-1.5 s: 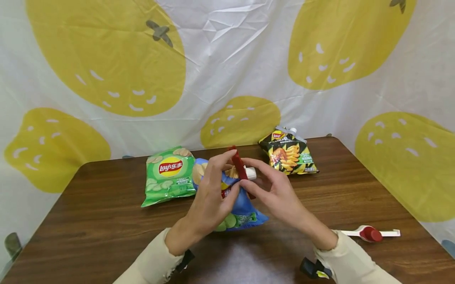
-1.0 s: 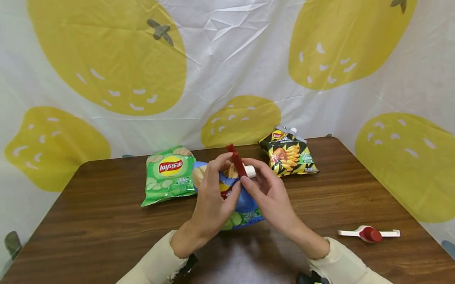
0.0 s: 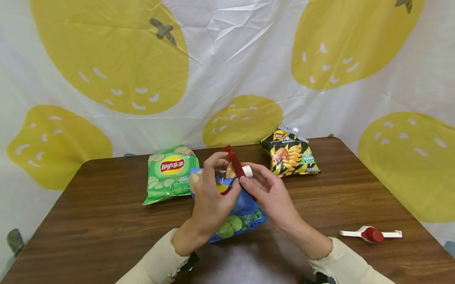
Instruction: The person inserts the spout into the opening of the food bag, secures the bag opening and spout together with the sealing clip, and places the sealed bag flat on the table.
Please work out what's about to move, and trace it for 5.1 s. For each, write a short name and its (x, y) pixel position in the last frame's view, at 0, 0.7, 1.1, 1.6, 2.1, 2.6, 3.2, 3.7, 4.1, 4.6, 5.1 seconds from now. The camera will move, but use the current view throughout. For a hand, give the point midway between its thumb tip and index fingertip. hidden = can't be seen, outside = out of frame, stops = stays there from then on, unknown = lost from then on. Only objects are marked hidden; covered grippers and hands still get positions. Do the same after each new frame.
blue Lay's chip bag: (229, 205) (230, 203) (221, 202) (219, 201) (223, 214) (230, 217) (228, 214) (225, 213) (222, 214) (220, 215) (217, 215)
red sealing clip: (236, 165) (245, 166) (237, 172) (237, 175) (236, 175) (236, 171) (233, 173) (233, 174) (234, 175) (236, 178) (236, 184)
white spout: (247, 171) (254, 173) (246, 179) (245, 182) (245, 179) (245, 179) (242, 177) (242, 178) stops
left hand: (237, 165) (243, 170) (237, 169) (230, 163) (235, 175) (238, 167) (233, 166) (233, 167) (235, 169) (234, 169) (231, 168)
right hand: (244, 170) (245, 168) (239, 174) (237, 178) (238, 176) (238, 174) (242, 174) stops

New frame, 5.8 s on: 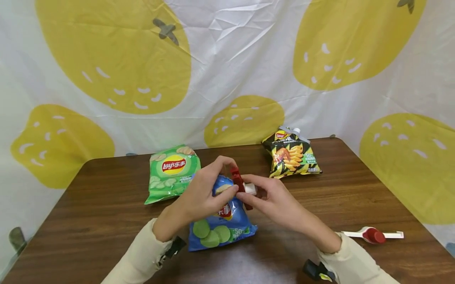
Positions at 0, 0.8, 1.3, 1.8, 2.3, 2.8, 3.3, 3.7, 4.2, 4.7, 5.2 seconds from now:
blue Lay's chip bag: (220, 215) (216, 206) (210, 201) (212, 202) (211, 206) (219, 210) (213, 212) (212, 218) (207, 213) stops
red sealing clip: (240, 185) (229, 179) (231, 179) (240, 177) (238, 181) (241, 179) (244, 180) (239, 187) (253, 167) (252, 195) (287, 204)
white spout: (250, 189) (248, 186) (243, 187) (250, 185) (247, 189) (250, 189) (251, 188) (245, 192) (262, 169) (264, 193) (265, 184)
left hand: (239, 174) (238, 167) (235, 165) (237, 167) (236, 174) (241, 170) (229, 176) (243, 183) (226, 173) (217, 171) (215, 171)
right hand: (238, 186) (237, 182) (235, 182) (240, 180) (236, 185) (239, 187) (239, 183) (238, 189) (256, 171) (263, 193) (262, 182)

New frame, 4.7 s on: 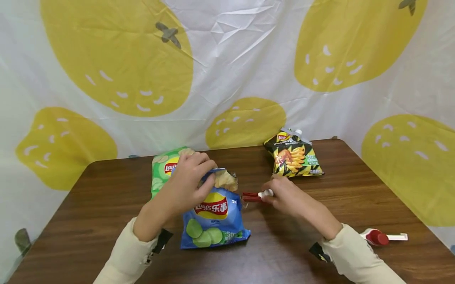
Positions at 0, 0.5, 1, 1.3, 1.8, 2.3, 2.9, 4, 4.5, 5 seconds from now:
blue Lay's chip bag: (213, 211) (211, 213) (215, 210) (214, 210) (215, 212) (216, 211) (219, 216) (220, 222) (220, 224) (222, 227)
red sealing clip: (254, 197) (289, 206) (289, 206) (289, 206) (289, 206) (289, 206) (289, 206) (289, 206) (278, 199) (264, 194)
white spout: (266, 194) (267, 186) (241, 182) (240, 185) (238, 183) (239, 182) (238, 182) (232, 183) (228, 179) (226, 180)
left hand: (219, 173) (216, 173) (215, 170) (212, 170) (215, 171) (217, 167) (232, 185) (235, 179) stops
right hand: (265, 195) (264, 184) (245, 176) (244, 179) (238, 181) (235, 182) (234, 182) (258, 185) (289, 209) (273, 205)

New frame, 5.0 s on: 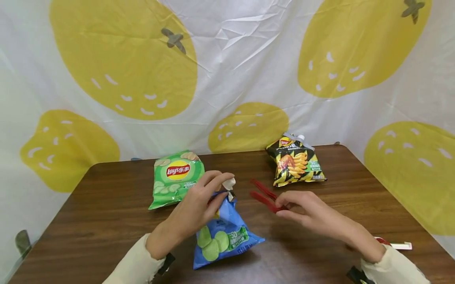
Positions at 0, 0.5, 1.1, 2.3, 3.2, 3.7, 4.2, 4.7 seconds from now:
blue Lay's chip bag: (224, 231) (224, 232) (223, 230) (225, 234) (221, 230) (209, 246) (212, 235) (217, 228)
red sealing clip: (269, 199) (229, 200) (226, 192) (230, 192) (231, 186) (221, 196) (230, 194) (235, 188)
white spout: (229, 184) (231, 185) (231, 183) (236, 187) (239, 185) (232, 197) (238, 193) (245, 190)
left hand: (234, 183) (232, 185) (232, 182) (231, 181) (230, 178) (226, 206) (231, 199) (239, 182)
right hand: (276, 210) (240, 203) (236, 184) (233, 188) (235, 188) (230, 199) (232, 196) (237, 190)

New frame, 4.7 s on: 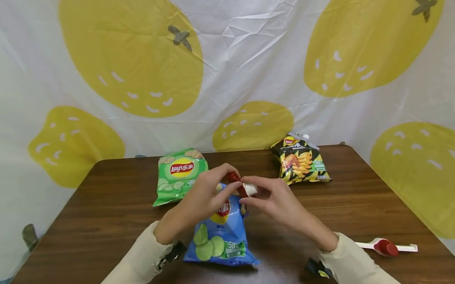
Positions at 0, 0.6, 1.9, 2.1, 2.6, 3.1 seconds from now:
blue Lay's chip bag: (221, 227) (221, 226) (242, 185) (242, 183) (244, 183) hidden
red sealing clip: (240, 188) (236, 183) (262, 158) (261, 157) (260, 155) (263, 148)
white spout: (250, 189) (249, 189) hidden hidden (267, 159) (269, 151)
left hand: (243, 182) (245, 182) (233, 170) (232, 168) (246, 197) unknown
right hand: (242, 189) (242, 185) (261, 156) (260, 155) (265, 156) unknown

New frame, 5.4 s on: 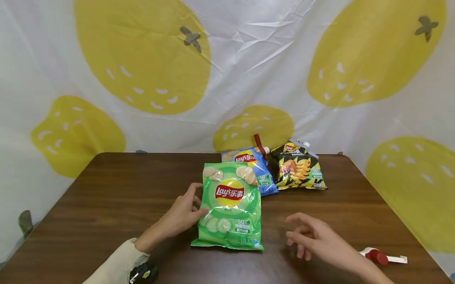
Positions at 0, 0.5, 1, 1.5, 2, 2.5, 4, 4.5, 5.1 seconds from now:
white sealing clip: (374, 255) (369, 255) (340, 244) (288, 214) (262, 210) (240, 206) (245, 222) (234, 224) (239, 246)
red spout: (378, 257) (378, 258) (347, 247) (288, 215) (261, 210) (248, 211) (255, 221) (246, 223) (242, 217)
left hand: (211, 194) (204, 187) (218, 198) (255, 226) (240, 219) (226, 209) (232, 217) (225, 213) (226, 221)
right hand: (286, 223) (360, 246) (338, 243) (277, 213) (266, 198) (245, 207) (245, 217) (239, 220) (244, 219)

